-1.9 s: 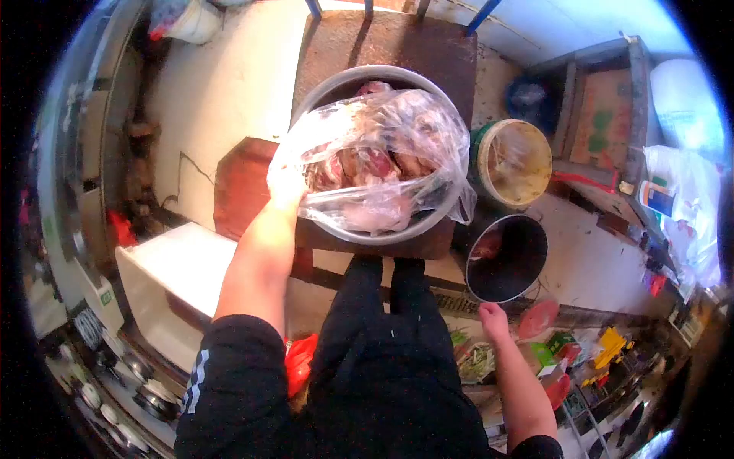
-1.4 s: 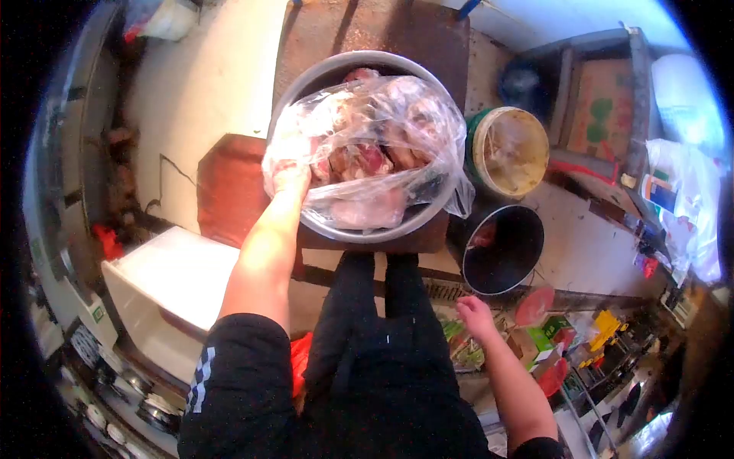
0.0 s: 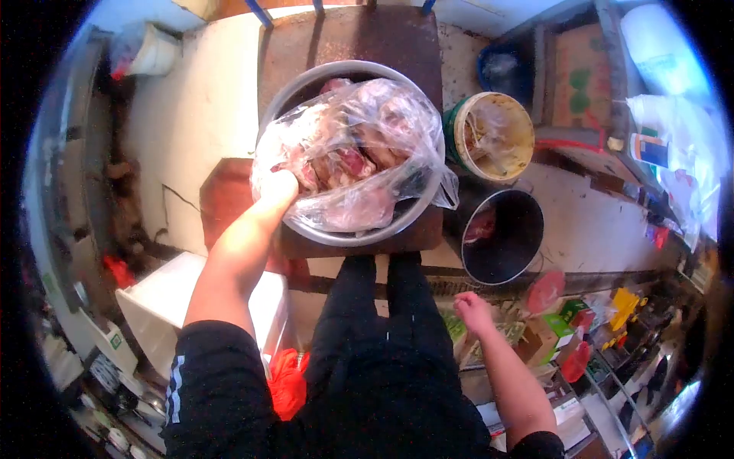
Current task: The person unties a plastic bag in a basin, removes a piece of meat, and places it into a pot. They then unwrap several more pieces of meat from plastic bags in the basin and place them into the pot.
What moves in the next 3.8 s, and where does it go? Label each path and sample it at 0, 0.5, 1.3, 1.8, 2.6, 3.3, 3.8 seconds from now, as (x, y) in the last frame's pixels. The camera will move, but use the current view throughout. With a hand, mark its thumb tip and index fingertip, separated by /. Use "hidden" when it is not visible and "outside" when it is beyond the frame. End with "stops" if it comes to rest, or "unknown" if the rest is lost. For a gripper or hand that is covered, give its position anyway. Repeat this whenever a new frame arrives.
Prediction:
small plastic bag with yellow print: (300, 168) (327, 177) (458, 233) (411, 271) (454, 277) (547, 311) (562, 317)
chunk of raw meat: (304, 170) (330, 170) (436, 188) (411, 219) (450, 195) (477, 247) (499, 279)
left hand: (293, 193)/(289, 182) (282, 213)/(271, 212) (452, 253)/(423, 255) (387, 226)/(389, 229) (404, 222)/(397, 200) (534, 233)/(526, 229) (555, 253)/(550, 250)
right hand: (457, 302)/(456, 298) (460, 299)/(459, 295) (396, 230)/(402, 206) (403, 254)/(413, 231) (413, 249)/(438, 240) (550, 318)/(542, 315) (575, 332)/(569, 326)

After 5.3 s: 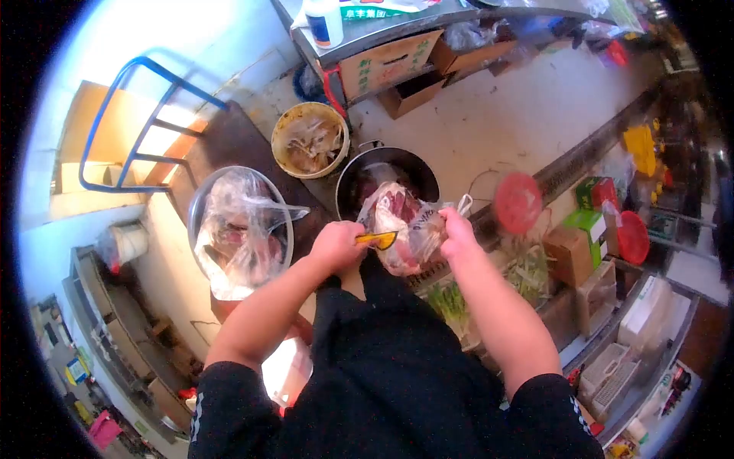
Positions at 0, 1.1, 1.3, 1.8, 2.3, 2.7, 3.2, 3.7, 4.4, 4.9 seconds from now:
large clear plastic bag: (243, 229) (243, 229) (243, 229) (243, 229) (243, 229) (234, 233) (223, 235) (186, 241) (126, 273) (126, 273)
small plastic bag with yellow print: (405, 232) (417, 205) (423, 187) (378, 184) (340, 103) (308, 140) stops
chunk of raw meat: (399, 224) (383, 197) stops
small plastic bag with yellow print: hidden hidden hidden (231, 239) (231, 239) (231, 239) (231, 239) (229, 238) (228, 241) (194, 258)
large slab of raw meat: hidden hidden hidden (234, 238) (234, 238) (234, 238) (234, 238) (234, 238) (236, 239) (204, 258)
left hand: (374, 243)/(357, 240) (327, 243)/(318, 251) (333, 242)/(324, 245) (339, 236)/(335, 224) (248, 292)/(247, 289) (224, 265)/(226, 265) (224, 239)/(219, 238) (219, 230)/(217, 226) (217, 244)/(215, 240) (183, 250)/(184, 246)
right hand: (441, 210)/(438, 211) (429, 191)/(423, 198) (431, 195)/(429, 202) (343, 206)/(349, 197) (276, 134)/(295, 116) (277, 253)/(278, 235) (315, 280)/(324, 271) (307, 287)/(316, 279) (311, 291)/(320, 285) (245, 286)/(249, 277)

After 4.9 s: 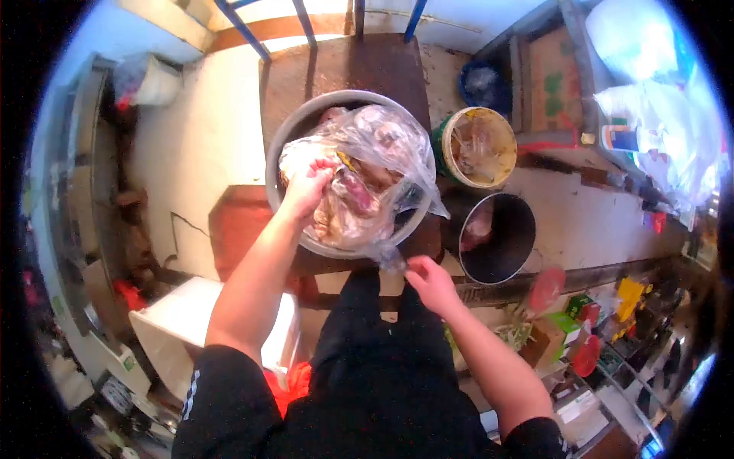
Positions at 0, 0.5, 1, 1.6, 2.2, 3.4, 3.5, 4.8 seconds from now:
small plastic bag with yellow print: (346, 195) (338, 201) (343, 212) (341, 208) (358, 212) (370, 225) (370, 225) (367, 220)
large slab of raw meat: (351, 201) (344, 208) (344, 223) (350, 215) (371, 227) (369, 226) stops
left hand: (332, 172)/(335, 167) (378, 208)/(380, 199) (330, 187)/(331, 176) (341, 237)/(334, 210) (353, 226)/(349, 207) (355, 229)/(359, 223) (356, 227)/(359, 223) (372, 230)/(373, 214)
right hand: (408, 275)/(412, 264) (364, 206)/(372, 193) (344, 201)/(346, 195) (336, 209)/(343, 206) (360, 167)/(363, 201) (366, 218)/(375, 226) (368, 225)/(378, 234) (387, 220)/(399, 238)

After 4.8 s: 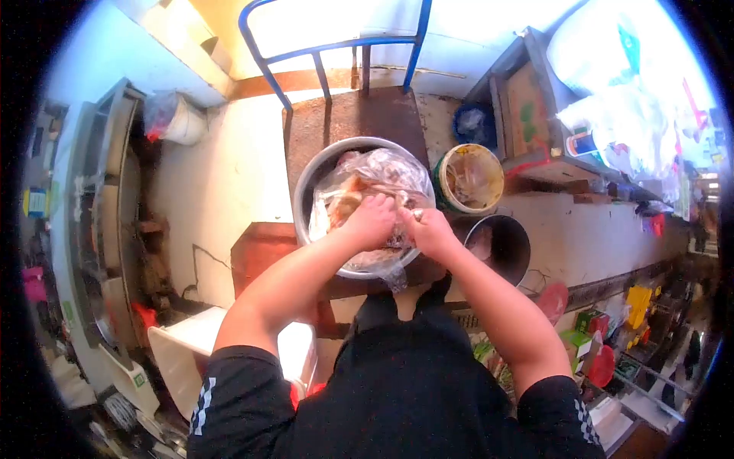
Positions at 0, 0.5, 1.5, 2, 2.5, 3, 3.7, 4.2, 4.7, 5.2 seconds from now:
small plastic bag with yellow print: (384, 220) (383, 220) (369, 217) (378, 216) (378, 214) (349, 221) (352, 233) (355, 240) (356, 245) (359, 225)
large slab of raw meat: (382, 229) (382, 230) (370, 229) (371, 227) (367, 219) (352, 233) (359, 229) (361, 235) (358, 237) (361, 227)
left hand: (388, 230)/(388, 219) (384, 228)/(380, 215) (367, 238)/(362, 229) (354, 229)/(350, 228) (390, 235)/(381, 233) (335, 182)/(340, 187) (370, 218)/(368, 204) (352, 230)/(364, 227) (351, 243)/(355, 240) (368, 250)/(363, 246)
right hand: (399, 213)/(407, 230) (401, 227)/(401, 211) (394, 206)/(390, 204) (422, 168)/(416, 180) (413, 203)/(414, 197) (342, 228)/(343, 233) (357, 274)/(359, 275) (365, 283)/(367, 274) (369, 244)/(371, 231) (362, 247)/(364, 237)

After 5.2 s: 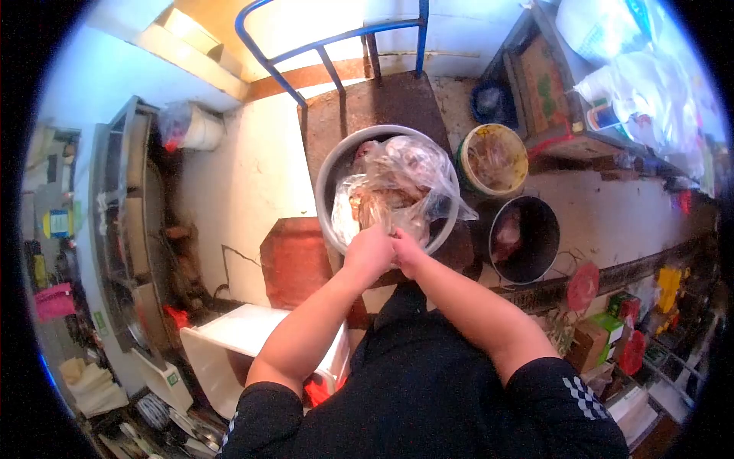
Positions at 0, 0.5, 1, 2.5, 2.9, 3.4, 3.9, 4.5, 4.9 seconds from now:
small plastic bag with yellow print: (376, 216) (381, 214) (383, 233) (376, 216) (374, 217) (387, 211) (385, 201) (353, 192) (369, 195)
large slab of raw meat: (378, 218) (380, 215) (384, 230) (377, 223) (376, 224) (399, 217) (394, 219) (413, 225) (413, 224)
left hand: (385, 241)/(381, 237) (397, 232)/(384, 238) (381, 204)/(385, 204) (370, 183)/(379, 195) (357, 173)/(372, 186) (380, 168)/(405, 175) (396, 166)/(408, 160) (322, 144)/(309, 147) (348, 185)/(354, 148)
right hand: (381, 238)/(384, 228) (391, 218)/(393, 220) (384, 216)/(402, 203) (394, 220)/(397, 194) (385, 206)/(397, 195) (409, 224)/(406, 206) (433, 242)/(420, 224) (470, 261)/(452, 238) (470, 266)/(452, 246)

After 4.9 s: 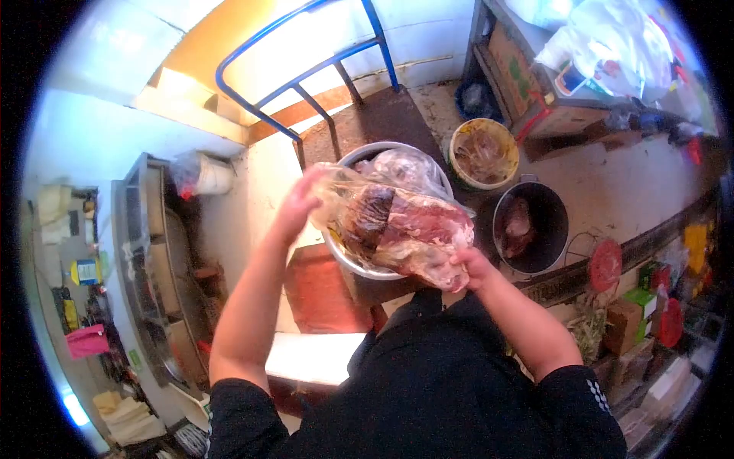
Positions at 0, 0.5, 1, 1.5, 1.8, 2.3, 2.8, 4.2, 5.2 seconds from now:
large clear plastic bag: (404, 171) (404, 171) (404, 171) (404, 171) (404, 171) (404, 171) (404, 171) (374, 188) (357, 194)
small plastic bag with yellow print: (350, 210) (362, 214) (285, 198) (360, 200) (402, 192) (467, 155) (481, 153) stops
large slab of raw meat: (411, 232) (412, 228) (452, 229) (529, 263) (536, 250) (513, 242) stops
left hand: (320, 203)/(323, 171) (353, 205)/(344, 213) (267, 178)/(272, 177) (357, 175)/(360, 178) (436, 163)/(438, 165) (506, 137)/(499, 139) (454, 250)/(446, 241) (418, 167)/(418, 165) (387, 191)/(384, 194)
right hand: (451, 259)/(433, 243) (445, 256)/(428, 241) (493, 266)/(470, 247) (551, 284)/(541, 272) (550, 267)/(559, 262) (559, 303)/(557, 301) (564, 292)/(562, 292) (512, 303)/(510, 302) (491, 293)/(490, 290)

